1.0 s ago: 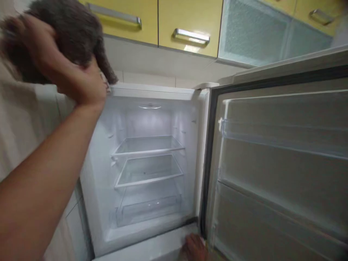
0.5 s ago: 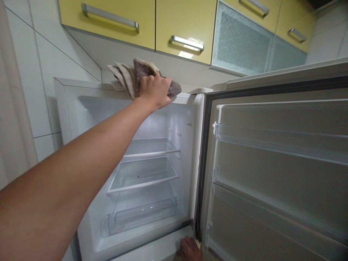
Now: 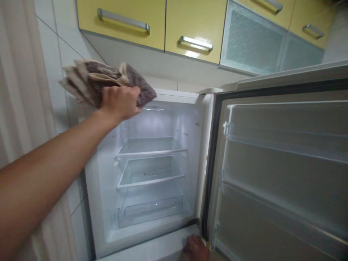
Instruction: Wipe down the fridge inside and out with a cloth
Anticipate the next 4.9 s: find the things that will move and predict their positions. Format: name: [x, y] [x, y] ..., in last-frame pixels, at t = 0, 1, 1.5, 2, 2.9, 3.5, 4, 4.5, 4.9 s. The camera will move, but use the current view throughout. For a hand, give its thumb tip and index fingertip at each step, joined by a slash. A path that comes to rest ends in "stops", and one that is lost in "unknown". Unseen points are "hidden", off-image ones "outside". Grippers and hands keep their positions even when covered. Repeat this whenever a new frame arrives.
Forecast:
brown and beige cloth: [108, 83] [156, 90] [175, 92] [88, 80] [95, 247] [151, 239] [158, 237] [191, 224] [200, 188]

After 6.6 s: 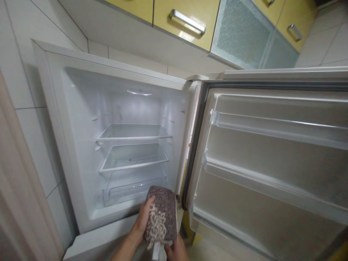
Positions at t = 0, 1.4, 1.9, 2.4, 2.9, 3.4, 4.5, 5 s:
brown and beige cloth: [161, 216] [145, 155] [117, 152] [153, 150] [117, 156] [154, 153] [143, 139] [127, 131]
left hand: [155, 194]/[161, 196] [109, 248]/[125, 223] [109, 247]/[125, 223] [107, 248]/[125, 223] [107, 252]/[124, 223] [108, 246]/[124, 223] [106, 246]/[123, 224] [112, 237]/[124, 224]
right hand: [165, 242]/[164, 227] [138, 155]/[143, 149] [106, 155]/[112, 149] [147, 152]/[148, 147] [105, 160]/[110, 154] [149, 154]/[151, 149] [139, 143]/[145, 134] unknown

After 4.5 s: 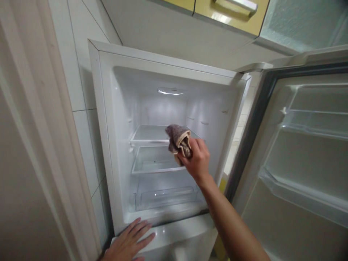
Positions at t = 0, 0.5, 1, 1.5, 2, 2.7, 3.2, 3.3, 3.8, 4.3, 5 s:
brown and beige cloth: [179, 143] [159, 133] [146, 127] [184, 131] [182, 131] [178, 131] [175, 133] [179, 130] [157, 123] [155, 128] hidden
left hand: [138, 255]/[155, 235] [144, 246]/[156, 235] [142, 245]/[155, 236] outside/[155, 235] outside/[156, 235] [136, 259]/[156, 234] outside/[156, 235] [137, 258]/[156, 235] [143, 241]/[154, 236] [140, 244]/[156, 235] [146, 241]/[154, 235]

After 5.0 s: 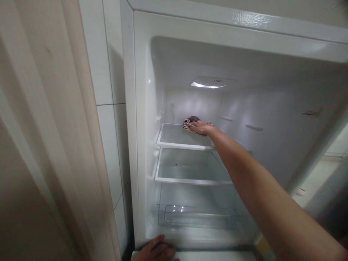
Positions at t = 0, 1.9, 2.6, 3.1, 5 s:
brown and beige cloth: hidden [191, 126] [183, 168] [173, 153] hidden

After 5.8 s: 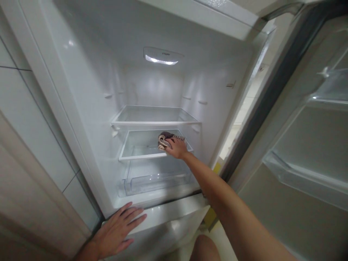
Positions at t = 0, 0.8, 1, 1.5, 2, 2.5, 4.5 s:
brown and beige cloth: [170, 141] [174, 139] [169, 135] [137, 144] [175, 135] [137, 136] hidden
left hand: [131, 235]/[146, 216] [102, 142]/[74, 120] [103, 143]/[76, 122] [101, 144]/[76, 122] [102, 144]/[76, 122] [101, 144]/[76, 122] [104, 145]/[77, 121]
right hand: [164, 148]/[164, 140] [166, 141]/[168, 135] [158, 135]/[163, 132] [130, 151]/[130, 143] [165, 138]/[170, 133] [128, 140]/[130, 135] unknown

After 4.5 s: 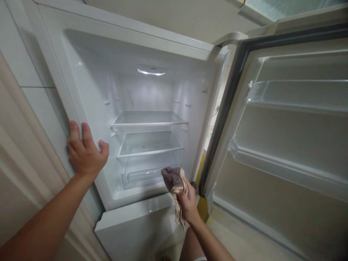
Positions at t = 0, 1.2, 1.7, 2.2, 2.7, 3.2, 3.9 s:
brown and beige cloth: hidden [133, 195] [172, 198] [170, 181] [160, 188] [146, 176] [165, 178]
clear plastic fridge drawer: [151, 175] [151, 175] [151, 175] [152, 192] [151, 208] stops
left hand: [105, 143]/[84, 124] [103, 143]/[84, 125] [142, 172]/[144, 161] [140, 209]/[143, 193] [144, 235]/[144, 226] [146, 239]/[146, 224] [141, 234]/[142, 225]

